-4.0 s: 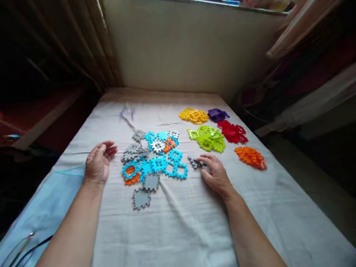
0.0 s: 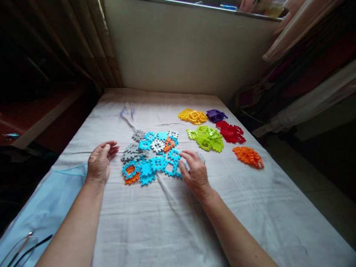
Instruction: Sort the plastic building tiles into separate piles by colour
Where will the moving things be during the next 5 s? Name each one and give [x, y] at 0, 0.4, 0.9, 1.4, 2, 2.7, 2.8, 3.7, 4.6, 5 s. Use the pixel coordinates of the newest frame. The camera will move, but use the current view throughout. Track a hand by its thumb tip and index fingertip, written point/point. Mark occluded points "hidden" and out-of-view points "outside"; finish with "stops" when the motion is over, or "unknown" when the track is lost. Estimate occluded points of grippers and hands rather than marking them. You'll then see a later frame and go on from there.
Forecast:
grey window tile: [157, 145] [157, 145] [157, 145] [156, 147] [197, 156] [195, 157] [195, 157] [195, 157] hidden hidden
left hand: [110, 145]/[112, 144] [119, 147]/[120, 145] [122, 148]/[123, 145] [121, 148]/[123, 146] [122, 148]/[124, 146] [129, 151]/[128, 145] [131, 153]/[131, 147] [132, 150]/[135, 147] [118, 145]/[123, 143] [119, 146]/[124, 142]
right hand: [181, 161]/[178, 154] [157, 168]/[159, 157] [152, 156]/[149, 151] [154, 151]/[156, 143] [200, 162]/[198, 149] [157, 162]/[154, 158] [157, 160]/[153, 156] [160, 170]/[158, 160] [172, 156]/[168, 149] [146, 176]/[142, 165]

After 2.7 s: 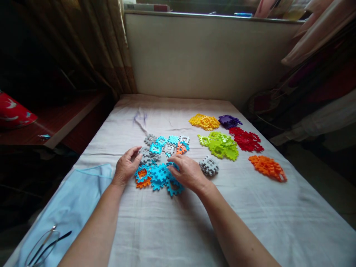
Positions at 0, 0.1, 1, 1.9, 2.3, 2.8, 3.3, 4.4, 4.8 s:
solid grey square tile: hidden hidden [156, 171] [156, 171] [154, 171] [197, 160] [213, 162] stops
left hand: [142, 155]/[141, 149] [144, 156]/[143, 150] [146, 154]/[148, 151] [133, 149]/[137, 146] stops
right hand: [169, 167]/[166, 163] [169, 165]/[165, 160] [171, 175]/[170, 164] [185, 162]/[181, 155] [158, 181]/[154, 169] [201, 165]/[194, 153] [219, 170]/[211, 157] [151, 186]/[149, 181] [151, 181]/[151, 181]

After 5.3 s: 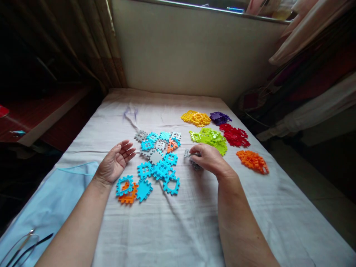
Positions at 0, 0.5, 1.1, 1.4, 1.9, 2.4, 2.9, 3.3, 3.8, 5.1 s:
grey cut-out tile: [190, 156] [192, 155] [197, 163] [194, 168] [194, 168] [194, 168] [194, 168] [194, 168] [194, 168] hidden
solid grey square tile: [155, 157] [155, 157] [155, 157] [155, 157] [154, 156] [190, 161] [193, 163] [197, 164] [201, 164] [201, 164]
grey window tile: [146, 154] [146, 154] [146, 154] [146, 154] [146, 154] [146, 154] [146, 154] [146, 154] [146, 154] [209, 158]
right hand: [195, 156]/[191, 155] [188, 158]/[188, 153] [192, 164]/[190, 155] [159, 163]/[161, 156] [153, 163]/[158, 155] [189, 167]/[191, 160] [188, 167]/[186, 162] [186, 162]/[183, 154] [150, 158]/[152, 155] [214, 155]/[209, 153]

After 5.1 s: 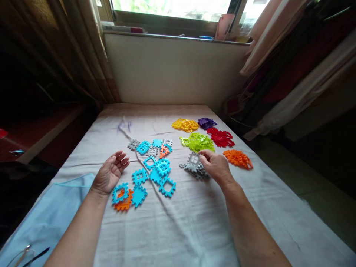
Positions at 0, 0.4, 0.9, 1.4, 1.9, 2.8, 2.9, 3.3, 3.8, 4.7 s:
grey window tile: [194, 159] [203, 182] stops
grey patterned tile: [133, 145] [133, 145] [133, 145] [134, 144] [136, 140] [187, 165] [187, 165] [187, 165] [187, 165] hidden
grey lattice tile: [154, 151] [154, 151] [154, 151] [154, 151] [154, 151] [154, 151] [154, 151] [155, 151] [154, 151] [187, 161]
left hand: [116, 156]/[120, 152] [127, 158]/[126, 155] [125, 162]/[123, 159] [134, 150]/[131, 143] [138, 146]/[132, 138] [173, 167]/[175, 166] [170, 167]/[172, 167] [154, 153]/[152, 153] [153, 155]/[151, 153] [172, 145]/[168, 139]
right hand: [201, 156]/[197, 155] [210, 157]/[207, 157] [192, 151]/[187, 153] [170, 178]/[170, 188] [174, 183]/[186, 196] [177, 178]/[186, 192] [176, 178]/[186, 192] [176, 180]/[186, 193] [175, 181]/[184, 195] [175, 180]/[183, 195]

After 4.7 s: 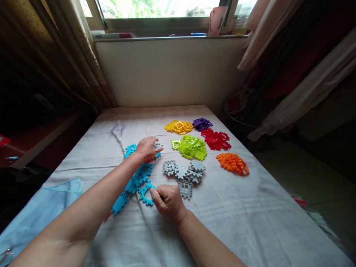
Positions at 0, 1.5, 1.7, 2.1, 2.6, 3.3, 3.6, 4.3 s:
grey perforated tile: [159, 145] [171, 167] [171, 167] hidden hidden hidden hidden hidden
orange triangular tile: [151, 156] [151, 156] [151, 156] [151, 154] [177, 147] [221, 163] hidden hidden
orange square tile: [104, 209] [104, 209] [104, 209] [104, 209] [104, 209] [105, 195] [103, 190] [108, 199]
blue open-frame tile: [98, 202] [98, 202] [98, 202] [98, 202] [98, 202] [98, 194] [96, 193] [101, 198]
left hand: [161, 149]/[158, 143] [120, 174]/[123, 168] [108, 180]/[112, 175] [97, 180]/[102, 174] [107, 192]/[112, 179] [110, 199]/[110, 184] [107, 192]/[110, 181] [112, 197]/[114, 182]
right hand: [153, 188]/[161, 204] [155, 184]/[162, 197] [152, 176]/[155, 184] [149, 158]/[157, 154] [175, 152]/[181, 143] [220, 165]/[223, 157] [186, 166]/[184, 161] [113, 192]/[115, 192]

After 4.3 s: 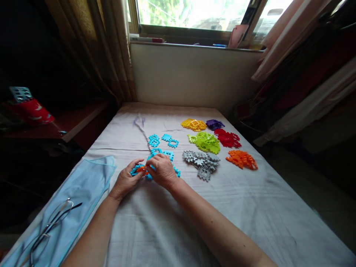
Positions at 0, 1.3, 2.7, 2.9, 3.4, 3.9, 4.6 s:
pile of blue tiles: [160, 158] [160, 157] [146, 163] [147, 163] [143, 158] [145, 161] [145, 161]
pile of grey tiles: [201, 160] [198, 159] [170, 145] [167, 141] [175, 133] stops
left hand: [146, 170]/[143, 161] [177, 172]/[179, 166] [156, 148]/[157, 141] [160, 148]/[159, 142] [173, 145]/[164, 141] [169, 139]/[165, 134] [142, 172]/[137, 159]
right hand: [145, 167]/[146, 168] [210, 157]/[209, 153] [173, 150]/[173, 141] [170, 144]/[170, 135] [190, 156]/[191, 149] [183, 144]/[182, 141] [180, 151]/[179, 145]

